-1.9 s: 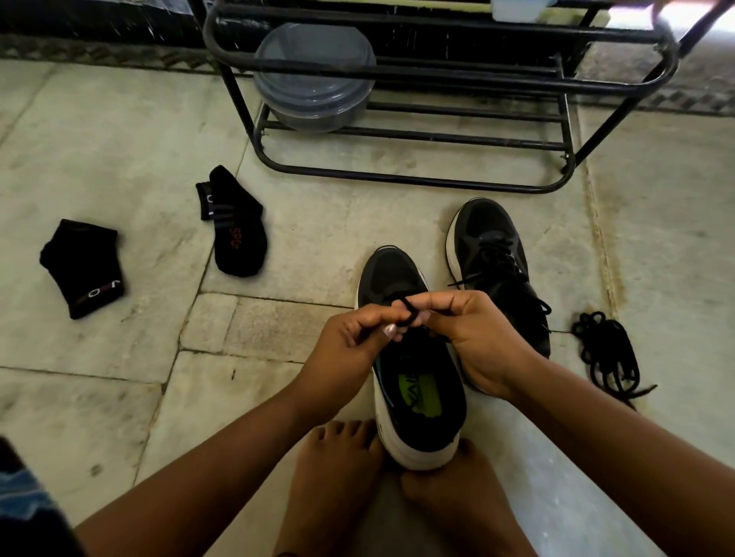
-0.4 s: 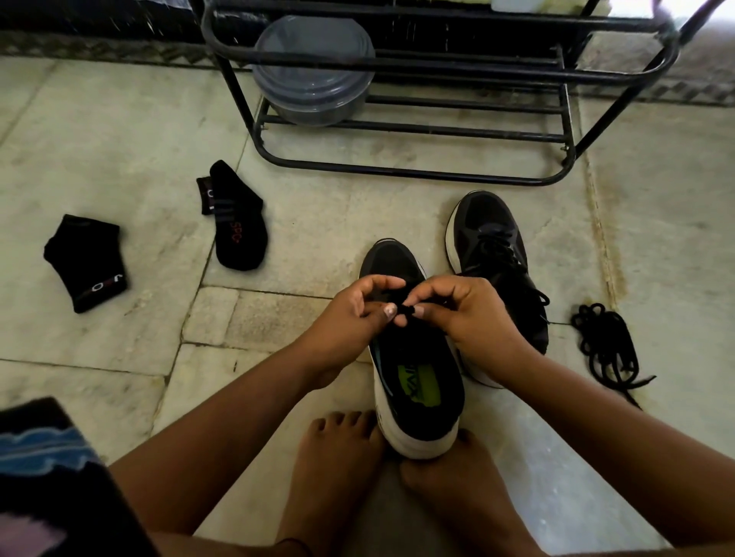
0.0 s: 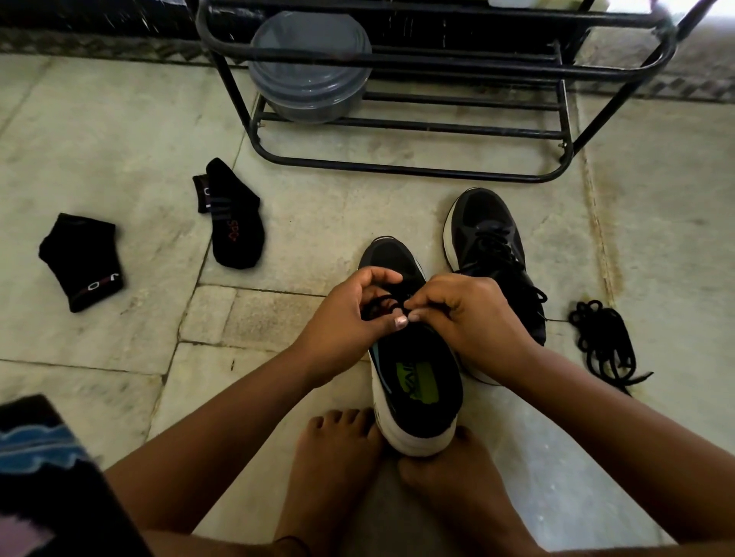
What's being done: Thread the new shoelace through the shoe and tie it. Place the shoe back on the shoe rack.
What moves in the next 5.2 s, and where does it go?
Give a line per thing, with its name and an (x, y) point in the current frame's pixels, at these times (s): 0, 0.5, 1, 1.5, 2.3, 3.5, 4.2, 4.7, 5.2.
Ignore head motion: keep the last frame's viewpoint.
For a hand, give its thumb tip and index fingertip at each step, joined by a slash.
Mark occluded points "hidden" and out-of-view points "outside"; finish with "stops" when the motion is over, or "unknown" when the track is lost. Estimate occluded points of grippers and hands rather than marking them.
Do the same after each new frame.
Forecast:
black sneaker with white sole: (410, 347) (409, 342) (407, 341) (402, 325) (399, 324) (416, 292) (458, 148) hidden outside
black sneaker with white sole: (495, 270) (495, 270) (495, 270) (495, 270) (495, 270) (492, 291) outside hidden outside
black sneaker lace: (400, 308) (405, 313) (405, 312) (401, 303) (401, 311) (421, 261) outside hidden outside
left hand: (407, 318)/(406, 280) (404, 322)/(412, 299) (379, 311)/(413, 304) (375, 302)/(377, 304) (392, 333)/(350, 323) (395, 323)/(391, 268) (403, 174)/(427, 78) unknown
right hand: (411, 309)/(403, 305) (411, 316)/(417, 314) (411, 313)/(423, 315) (442, 300)/(438, 296) (496, 268)/(505, 241) (401, 470)/(412, 479) (710, 218)/(686, 104) unknown

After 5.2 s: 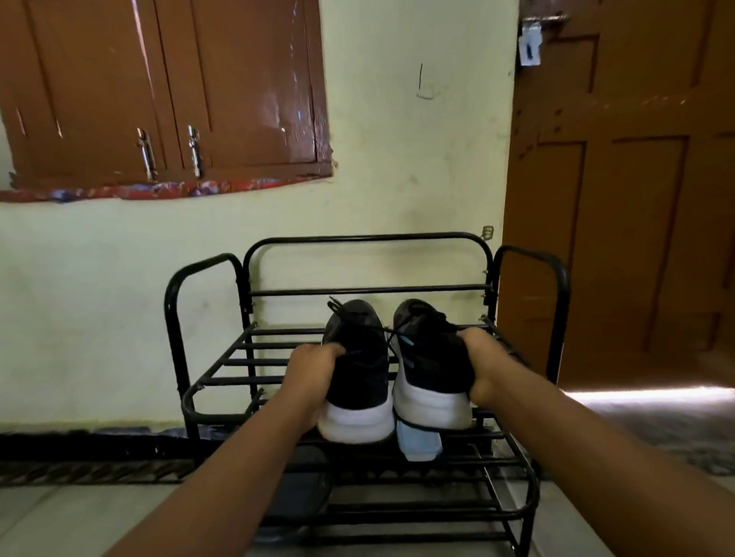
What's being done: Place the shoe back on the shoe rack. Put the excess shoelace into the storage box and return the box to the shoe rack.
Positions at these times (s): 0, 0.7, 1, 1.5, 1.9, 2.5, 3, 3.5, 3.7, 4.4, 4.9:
black sneaker with white sole: (357, 372) (357, 366) (357, 349) (359, 340) (357, 339) (357, 339) (357, 339) (357, 339) (357, 339) (357, 339) hidden
black sneaker with white sole: (431, 365) (424, 360) (417, 344) (417, 336) (417, 336) (417, 336) (417, 336) (417, 336) (417, 336) (417, 336) hidden
black sneaker lace: (348, 316) (354, 318) (355, 309) (356, 300) (356, 302) (356, 302) (356, 302) (356, 302) (356, 302) hidden hidden
small white plastic box: (420, 448) (420, 448) (420, 448) (420, 448) (420, 448) (420, 448) (416, 440) (447, 497) (460, 534) outside outside
small blue plastic lid: (419, 438) (419, 438) (419, 438) (419, 438) (419, 438) (419, 438) (413, 429) (447, 481) (458, 517) outside outside
left hand: (342, 351)/(348, 359) (391, 426)/(344, 363) (381, 395)/(348, 355) (383, 385)/(351, 344) (382, 381)/(349, 339) (402, 455)/(386, 424) (406, 457)/(397, 433) (439, 520)/(430, 493) outside/(431, 517) outside outside
right hand: (443, 347)/(424, 351) (395, 403)/(443, 344) (388, 382)/(434, 334) (390, 370)/(431, 332) (415, 364)/(428, 329) (440, 459)/(443, 431) (431, 459)/(427, 429) (468, 505)/(461, 484) (491, 548)/(484, 525) outside outside

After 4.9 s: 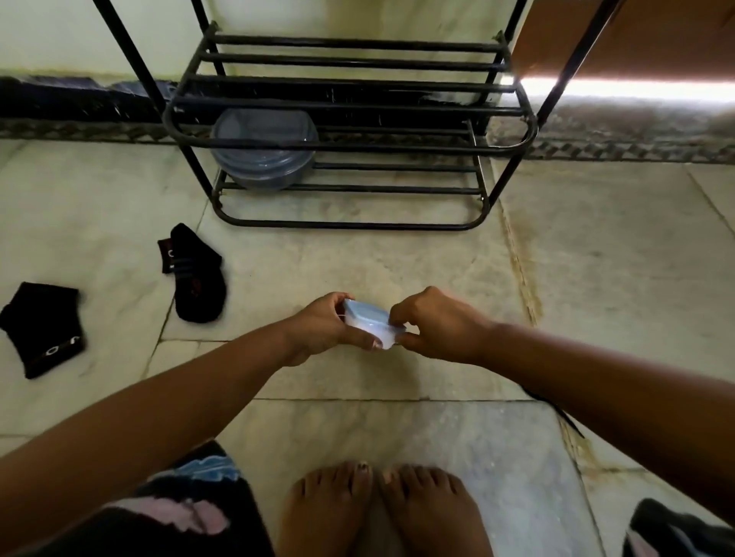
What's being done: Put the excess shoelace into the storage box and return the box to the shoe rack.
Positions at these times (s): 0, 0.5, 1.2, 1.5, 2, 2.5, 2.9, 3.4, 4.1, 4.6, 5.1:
bundled black shoelace: (551, 408) (551, 408) (551, 408) (551, 408) (551, 408) (551, 408) (551, 408) (525, 354) (464, 361) (391, 385) (384, 384)
small white plastic box: (372, 331) (378, 374) (378, 386) (375, 391) (377, 386) (380, 380) (376, 384) (379, 379) (390, 383) (394, 397) (389, 389)
small blue plastic lid: (371, 316) (378, 363) (381, 378) (380, 380) (378, 365) (423, 313) (436, 368) stops
left hand: (376, 348)/(360, 303) (383, 401)/(362, 332) (398, 419)/(365, 344) (389, 413)/(364, 351) (395, 420)/(362, 354) (391, 430)/(358, 351) (380, 436)/(352, 337) (388, 429)/(350, 335) (371, 386)/(366, 385) (370, 392)/(369, 399) (372, 400)/(365, 351)
right hand: (397, 332)/(390, 324) (397, 386)/(393, 370) (378, 412)/(374, 384) (374, 409)/(367, 383) (383, 374)/(378, 371) (432, 326)/(434, 325) (435, 402)/(425, 394) (505, 350)/(539, 339) (448, 363)/(453, 354) (392, 360)/(403, 341) (396, 411)/(374, 390)

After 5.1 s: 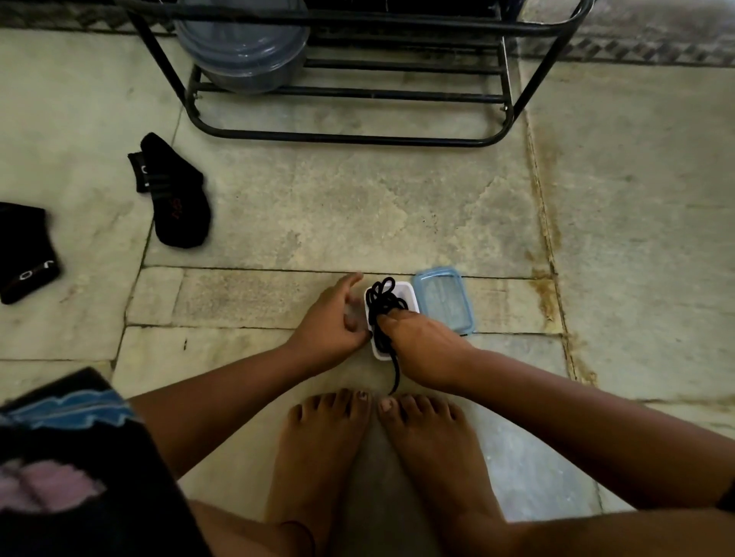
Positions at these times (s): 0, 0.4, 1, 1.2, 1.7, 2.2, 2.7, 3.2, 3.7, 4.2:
bundled black shoelace: (386, 312) (389, 326) (394, 332) (394, 335) (392, 336) (384, 337) (376, 333) (376, 340) (383, 344) (383, 344)
small white plastic box: (392, 318) (392, 322) (391, 325) (390, 325) (390, 329) (384, 329) (381, 328) (378, 332) (384, 336) (384, 336)
small blue plastic lid: (443, 302) (443, 302) (443, 302) (443, 302) (443, 302) (443, 302) (443, 302) (443, 302) (443, 302) (438, 327)
left hand: (372, 329)/(366, 279) (375, 330)/(384, 311) (389, 318)/(389, 315) (388, 314)/(384, 316) (377, 331)/(387, 336) (367, 330)/(368, 334) (350, 314)/(349, 308) (371, 334)/(362, 336) (367, 338)/(354, 337) (366, 338)/(357, 337)
right hand: (398, 341)/(375, 319) (395, 343)/(369, 325) (374, 359)/(413, 322) (396, 357)/(409, 328) (394, 326)/(384, 321) (395, 319)/(392, 315) (390, 317)/(380, 316) (381, 324)/(366, 330) (432, 305)/(419, 255) (437, 374)/(423, 277)

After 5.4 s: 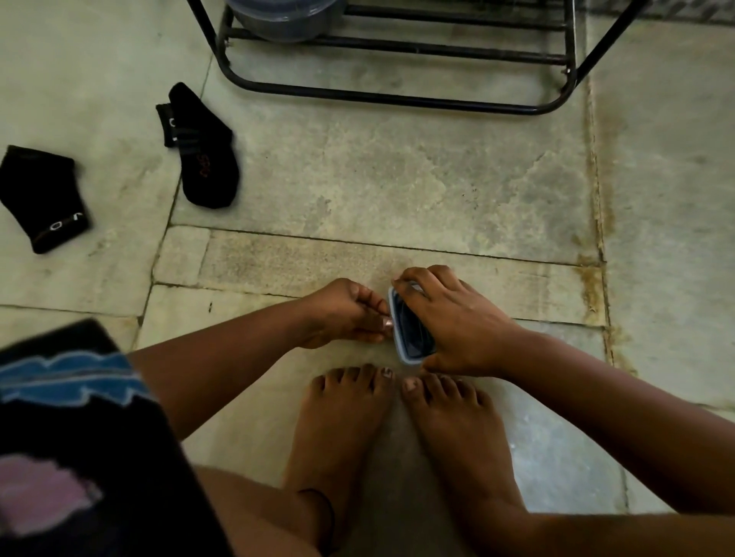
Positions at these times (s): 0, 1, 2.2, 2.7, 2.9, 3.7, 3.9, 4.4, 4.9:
bundled black shoelace: (413, 326) (413, 326) (416, 287) (457, 15) outside outside outside stops
small white plastic box: (412, 325) (416, 330) (415, 288) (452, 33) outside outside outside outside outside
small blue plastic lid: (412, 323) (415, 327) (418, 282) (459, 6) outside outside outside outside outside
left hand: (386, 325)/(389, 320) (405, 321)/(405, 278) (398, 318)/(396, 233) (428, 68)/outside outside outside outside outside (102, 89)/(99, 74)
right hand: (410, 362)/(390, 272) (425, 364)/(428, 264) (437, 320)/(437, 288) (485, 63)/(495, 51) outside outside outside outside (248, 83)/(230, 80)

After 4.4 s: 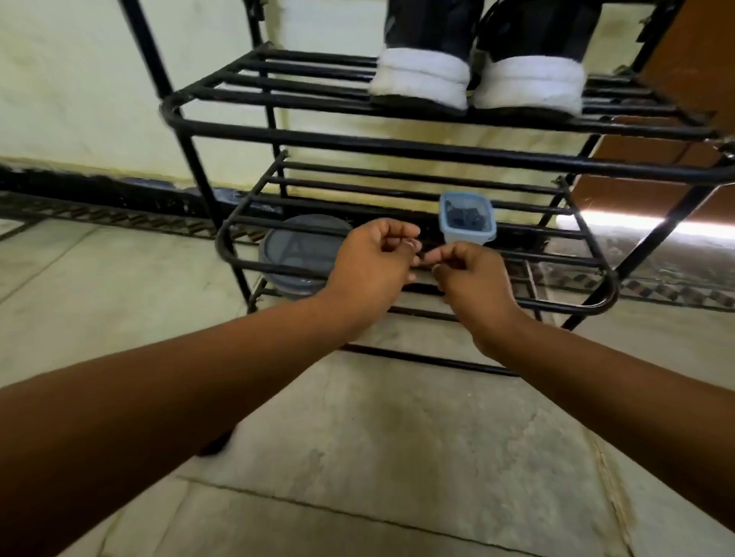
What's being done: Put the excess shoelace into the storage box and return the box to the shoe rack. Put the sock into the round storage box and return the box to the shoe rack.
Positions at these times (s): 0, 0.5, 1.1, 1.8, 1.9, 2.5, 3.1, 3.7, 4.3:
round grey lidded container: (305, 254) (305, 254) (305, 254) (299, 290) (289, 320) (280, 484) (324, 530) outside outside
left hand: (409, 239)/(418, 231) (129, 375)/(131, 367) (248, 303)/(249, 295) (253, 330)/(259, 329) (250, 348)/(256, 344) (201, 512)/(187, 503) outside (265, 458)/(279, 459) (253, 429)/(287, 470)
right hand: (437, 265)/(424, 259) (259, 363)/(243, 366) (310, 280)/(324, 285) (313, 303)/(328, 302) (315, 332)/(325, 329) (336, 471)/(343, 446) (356, 434)/(347, 423) (282, 481)/(289, 459) (258, 540)/(251, 466)

